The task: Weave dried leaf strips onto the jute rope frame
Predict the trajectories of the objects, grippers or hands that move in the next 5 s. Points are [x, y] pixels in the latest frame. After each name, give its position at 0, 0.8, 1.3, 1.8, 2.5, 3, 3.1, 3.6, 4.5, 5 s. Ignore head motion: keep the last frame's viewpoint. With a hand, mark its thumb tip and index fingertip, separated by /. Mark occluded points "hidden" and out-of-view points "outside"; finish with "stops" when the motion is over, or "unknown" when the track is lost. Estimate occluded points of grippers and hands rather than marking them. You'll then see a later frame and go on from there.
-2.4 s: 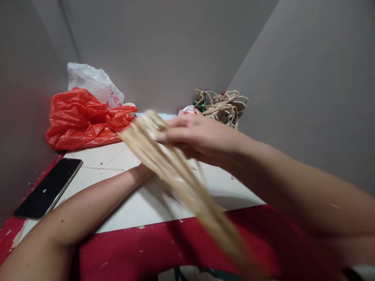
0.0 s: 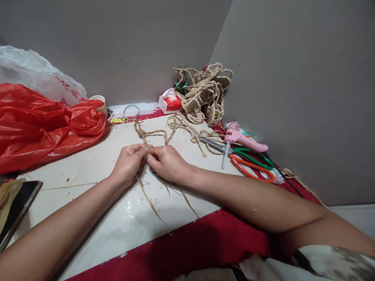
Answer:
left hand: [153, 149]/[150, 155] [152, 150]/[150, 150] [149, 154]/[153, 150] [154, 162]/[157, 146] [148, 150]/[149, 147] [152, 156]/[151, 160] [153, 155]/[151, 160] [154, 153]/[150, 160] [156, 154]/[152, 160] [151, 159]/[148, 170]
right hand: [149, 156]/[151, 166] [145, 149]/[155, 157] [150, 151]/[151, 155] [149, 153]/[158, 155] [151, 153]/[160, 152] [153, 156]/[159, 158] [154, 157]/[160, 159] [159, 155]/[163, 161] [149, 150]/[156, 161] [152, 156]/[158, 163]

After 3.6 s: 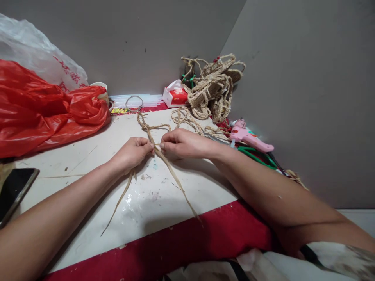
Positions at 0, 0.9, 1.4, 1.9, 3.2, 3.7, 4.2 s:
wide dried leaf strip: [5, 173] [5, 173] [5, 173] [5, 173] outside outside [157, 220]
left hand: [157, 146]/[153, 153] [160, 147]/[155, 152] [154, 152]/[150, 163] [165, 157]/[163, 163] [5, 168]/outside [115, 154]/[103, 147] [156, 152]/[147, 148]
right hand: [163, 148]/[166, 155] [152, 142]/[159, 155] [155, 149]/[161, 156] [154, 149]/[165, 150] [152, 148]/[156, 151] [152, 146]/[158, 151] [151, 146]/[156, 154]

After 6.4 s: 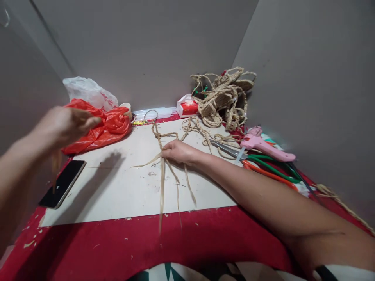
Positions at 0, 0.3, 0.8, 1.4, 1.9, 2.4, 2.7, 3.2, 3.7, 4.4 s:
right hand: [162, 157]/[168, 158] [159, 151]/[169, 151] [158, 149]/[167, 151] [161, 148]/[166, 154] [165, 150]/[171, 152] [164, 150]/[166, 155] [163, 149]/[164, 154] [161, 146]/[164, 154] [161, 149]/[163, 156] [163, 151]/[168, 156]

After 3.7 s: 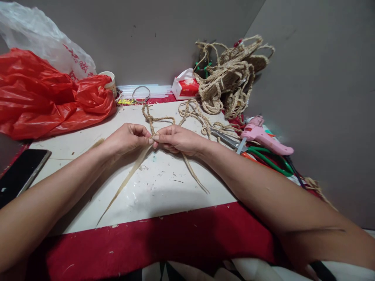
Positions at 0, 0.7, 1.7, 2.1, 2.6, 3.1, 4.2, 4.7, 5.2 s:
left hand: [156, 142]/[152, 141] [153, 144]/[152, 144] [156, 158]/[156, 156] [152, 137]/[155, 138] [156, 143]/[157, 150] [159, 141]/[152, 148] [157, 142]/[152, 146] [155, 144]/[152, 147] [159, 141]/[152, 146]
right hand: [153, 138]/[156, 146] [155, 140]/[162, 147] [152, 141]/[161, 144] [153, 141]/[158, 144] [152, 144]/[159, 149] [159, 144]/[162, 151] [156, 147]/[161, 151] [158, 147]/[161, 157] [153, 161]/[157, 166]

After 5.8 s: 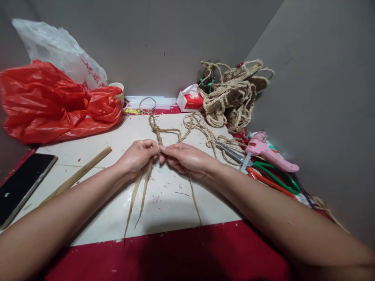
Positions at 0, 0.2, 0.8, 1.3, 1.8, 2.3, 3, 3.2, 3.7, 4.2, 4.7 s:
left hand: [164, 150]/[160, 155] [165, 149]/[161, 155] [162, 156]/[162, 163] [166, 166]/[169, 163] [161, 151]/[163, 155] [165, 154]/[162, 163] [164, 154]/[160, 163] [166, 158]/[158, 164] [165, 155]/[158, 162] [165, 160]/[163, 167] [161, 182]/[162, 178]
right hand: [157, 147]/[163, 161] [158, 147]/[167, 158] [161, 154]/[163, 159] [161, 156]/[171, 160] [163, 154]/[166, 158] [163, 159]/[166, 165] [164, 161]/[167, 172] [163, 169]/[169, 182] [165, 146]/[171, 158] [162, 155]/[168, 163] [160, 159]/[166, 165]

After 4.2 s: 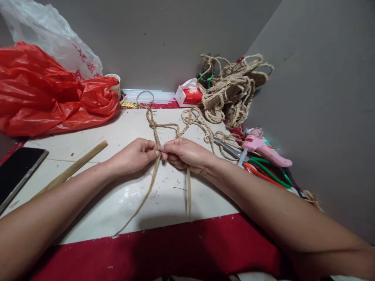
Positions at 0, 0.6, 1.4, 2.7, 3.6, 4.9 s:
left hand: [163, 154]/[161, 161] [159, 177]/[160, 173] [161, 152]/[160, 162] [165, 155]/[157, 161] [155, 175]/[151, 163] [160, 158]/[153, 164]
right hand: [159, 149]/[166, 158] [157, 153]/[164, 159] [160, 156]/[163, 163] [153, 146]/[161, 161] [151, 154]/[159, 161] [168, 159]/[169, 165]

